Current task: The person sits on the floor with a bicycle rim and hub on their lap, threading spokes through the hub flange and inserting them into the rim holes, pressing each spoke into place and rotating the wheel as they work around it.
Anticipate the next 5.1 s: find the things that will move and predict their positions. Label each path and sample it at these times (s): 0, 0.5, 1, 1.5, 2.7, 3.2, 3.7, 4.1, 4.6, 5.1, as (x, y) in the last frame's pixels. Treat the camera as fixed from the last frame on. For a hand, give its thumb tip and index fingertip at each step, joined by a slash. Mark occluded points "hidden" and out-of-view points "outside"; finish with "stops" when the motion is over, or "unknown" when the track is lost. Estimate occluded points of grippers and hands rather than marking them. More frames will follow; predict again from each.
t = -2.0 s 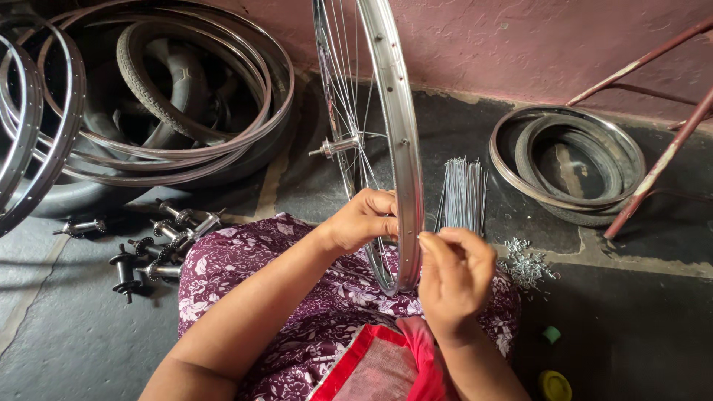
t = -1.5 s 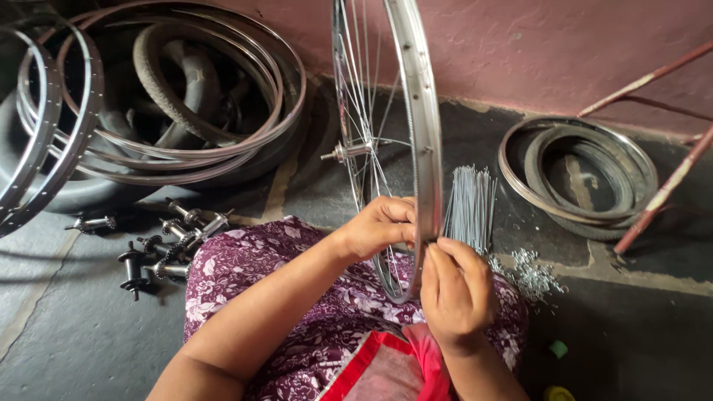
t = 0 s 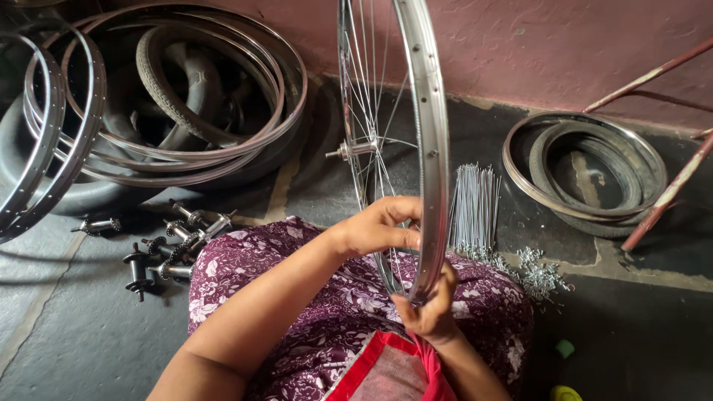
silver spoked bicycle wheel with hub: (392, 139) (389, 136) (386, 136) (386, 135) (397, 109) (380, 120) (366, 129) (352, 146) (393, 196) (394, 194)
left hand: (420, 242)/(431, 236) (421, 244)/(428, 237) (418, 245)/(426, 237) (419, 244)/(427, 241) (438, 10)/outside unknown
right hand: (396, 294)/(434, 268) (384, 296)/(399, 267) (382, 296)/(395, 270) (383, 293)/(395, 267) (455, 253)/(490, 240) (487, 244)/(451, 241) (436, 252)/(410, 250) (467, 224)/(451, 219) (493, 230)/(489, 216) (507, 214)/(493, 227)

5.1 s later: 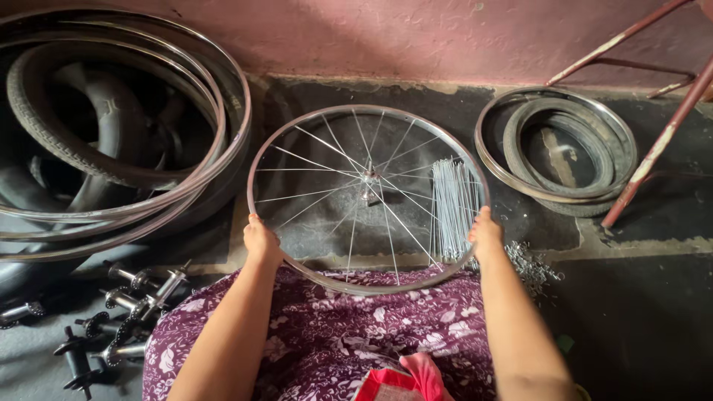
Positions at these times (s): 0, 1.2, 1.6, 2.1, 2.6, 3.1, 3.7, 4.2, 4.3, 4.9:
silver spoked bicycle wheel with hub: (369, 196) (372, 193) (379, 156) (375, 190) (374, 182) (377, 149) (370, 190) (381, 162) (382, 150) (376, 185)
left hand: (249, 209)/(265, 219) (266, 212)/(273, 221) (262, 200)/(268, 206) (274, 216)/(274, 230) (269, 211)/(272, 222) (261, 202)/(266, 207) (275, 228)/(273, 240) (270, 205)/(270, 215) (267, 200)/(267, 209) (279, 227)/(278, 239)
right hand: (485, 199)/(472, 214) (475, 205)/(472, 225) (501, 195)/(489, 207) (476, 202)/(476, 221) (483, 195)/(473, 214) (504, 193)/(487, 203) (479, 198)/(483, 218) (503, 194)/(484, 207) (508, 194)/(490, 205) (485, 203)/(484, 220)

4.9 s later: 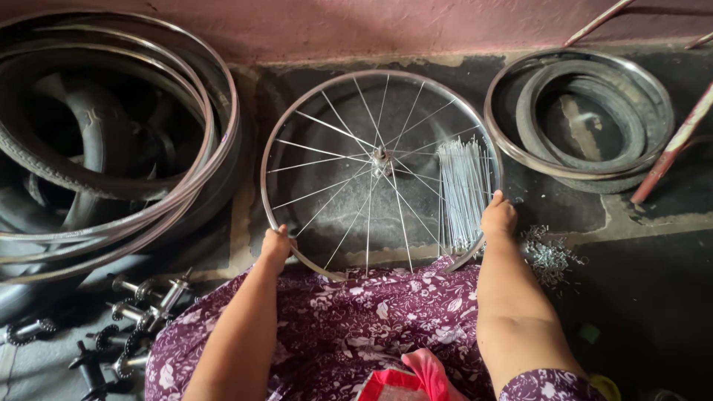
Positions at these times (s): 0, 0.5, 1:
silver spoked bicycle wheel with hub: (382, 172) (382, 171) (435, 83)
left hand: (287, 222)/(287, 233) (294, 225)/(294, 231) (326, 206)/(330, 210)
right hand: (499, 182)/(500, 200) (496, 175)/(502, 190) (614, 71)/(614, 77)

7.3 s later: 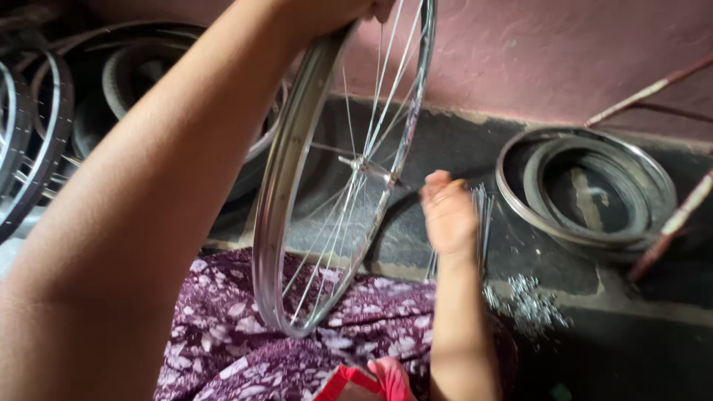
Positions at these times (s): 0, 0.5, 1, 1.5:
silver spoked bicycle wheel with hub: (348, 150) (345, 169) (337, 170) (339, 168)
thin steel spoke: hidden (381, 193) (328, 188) (270, 181)
left hand: (385, 14)/(380, 7) (344, 59)/(342, 54) (299, 181)/(307, 176) (173, 155)/(166, 150)
right hand: (456, 190)/(452, 194) (386, 196)/(389, 196) (381, 201)/(389, 198) (377, 205)/(398, 192)

